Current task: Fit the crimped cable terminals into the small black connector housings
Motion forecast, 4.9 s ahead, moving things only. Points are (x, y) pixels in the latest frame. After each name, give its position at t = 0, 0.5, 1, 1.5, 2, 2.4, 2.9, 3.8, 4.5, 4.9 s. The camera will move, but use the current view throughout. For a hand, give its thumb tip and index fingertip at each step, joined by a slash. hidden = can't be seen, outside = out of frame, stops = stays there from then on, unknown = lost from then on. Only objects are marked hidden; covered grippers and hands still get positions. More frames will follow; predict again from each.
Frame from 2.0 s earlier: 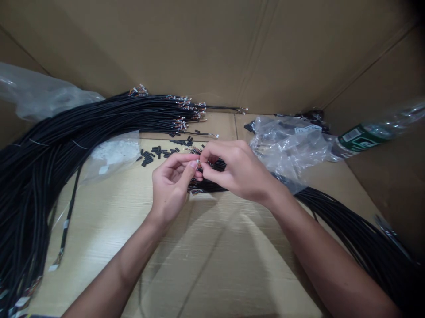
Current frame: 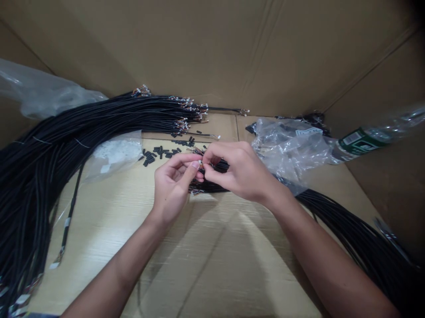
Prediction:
left hand: (202, 164)/(202, 160) (202, 164)/(202, 159) (202, 164)/(202, 160) (203, 164)/(202, 161) (202, 163)/(201, 159) (202, 161)/(200, 158) (204, 167)/(200, 162) (203, 165)/(195, 160) (200, 169)/(204, 170) (200, 174)/(209, 179)
right hand: (205, 167)/(211, 170) (208, 166)/(209, 170) (206, 166)/(208, 171) (203, 168)/(210, 172) (204, 164)/(206, 169) (205, 163)/(205, 154) (203, 161)/(207, 160) (202, 158)/(206, 160) (204, 165)/(205, 161) (201, 162)/(205, 166)

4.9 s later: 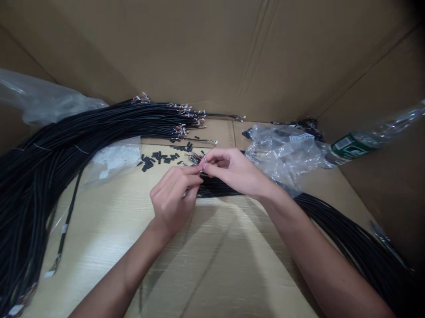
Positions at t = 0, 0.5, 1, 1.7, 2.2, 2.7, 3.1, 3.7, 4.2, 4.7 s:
small white connector housing: (201, 174) (201, 173) (197, 164) (197, 165) (196, 163) (196, 165) (196, 165) (200, 167) stops
left hand: (197, 180)/(205, 184) (199, 181)/(204, 183) (202, 171)/(195, 159) (200, 167)/(196, 165) (190, 166)/(195, 163) (202, 171)/(199, 168) (199, 169)/(197, 169) (202, 172)/(203, 172) stops
right hand: (198, 168)/(202, 172) (198, 160)/(201, 166) (197, 165)/(200, 168) (200, 165)/(201, 165) (208, 167)/(207, 162) (210, 165)/(211, 162) (209, 166)/(210, 163) (210, 166)/(208, 165) (210, 169)/(209, 168) (206, 172)/(207, 173)

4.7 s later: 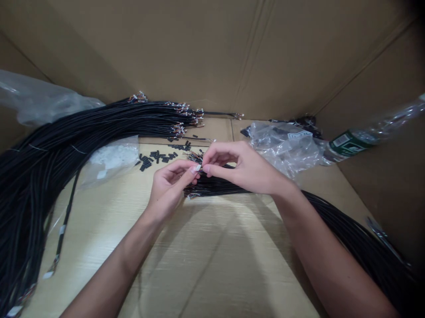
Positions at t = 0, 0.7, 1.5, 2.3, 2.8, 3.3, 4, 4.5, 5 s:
left hand: (199, 170)/(199, 168) (199, 170)/(200, 169) (199, 169)/(197, 168) (194, 166)/(196, 174) (195, 167)/(197, 173) (196, 167)/(198, 175) (197, 168)/(197, 176) (197, 168)/(195, 175) (194, 166)/(195, 170)
right hand: (204, 171)/(205, 172) (208, 168)/(204, 169) (207, 168)/(209, 170) (204, 169)/(204, 172) (203, 172)/(204, 174) (202, 172)/(203, 174) (203, 173)/(206, 180) (200, 170)/(202, 178) (203, 170)/(201, 166)

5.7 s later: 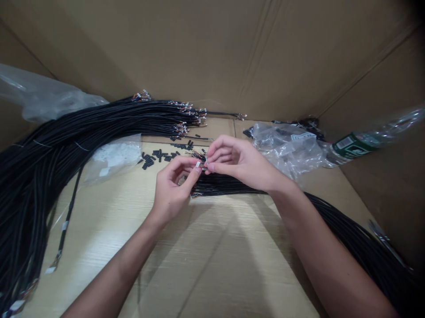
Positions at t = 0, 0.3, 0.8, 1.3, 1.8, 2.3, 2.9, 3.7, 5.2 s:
right hand: (207, 168)/(209, 158) (205, 166)/(205, 165) (206, 168)/(204, 168) (200, 170)/(203, 174) (199, 168)/(202, 173) (197, 170)/(203, 174) (203, 171)/(205, 170) (203, 168)/(204, 167) (199, 168)/(203, 170)

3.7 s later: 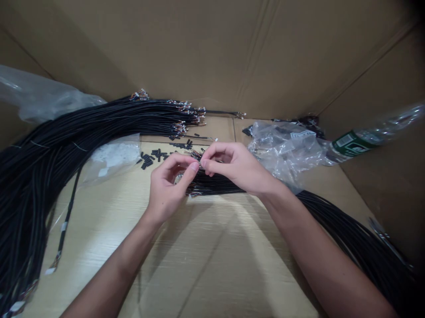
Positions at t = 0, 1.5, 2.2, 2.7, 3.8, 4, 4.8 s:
small white connector housing: (199, 164) hidden (200, 165) (196, 164) (202, 172) stops
left hand: (199, 166)/(197, 165) (199, 168)/(198, 169) (198, 167)/(199, 167) (196, 162)/(195, 175) (204, 166)/(200, 183) (202, 165)/(203, 179) (202, 171)/(200, 181)
right hand: (202, 167)/(202, 166) (197, 167)/(202, 169) (199, 167)/(204, 170) (204, 164)/(204, 170) (214, 182)/(205, 181) (215, 181)/(207, 179) (217, 182)/(207, 183)

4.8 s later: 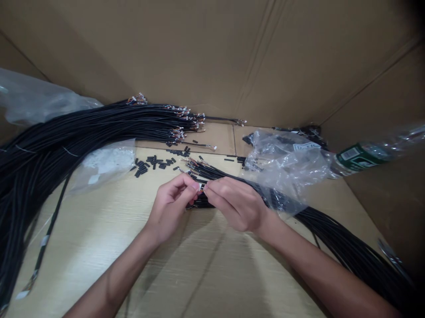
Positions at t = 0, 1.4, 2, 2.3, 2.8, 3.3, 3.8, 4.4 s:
right hand: (214, 199)/(204, 199) (211, 199)/(208, 206) (211, 199)/(207, 206) (210, 200)/(208, 208) (208, 193)/(205, 193) (207, 192)/(205, 195) (207, 192)/(206, 195) (207, 187)/(210, 195)

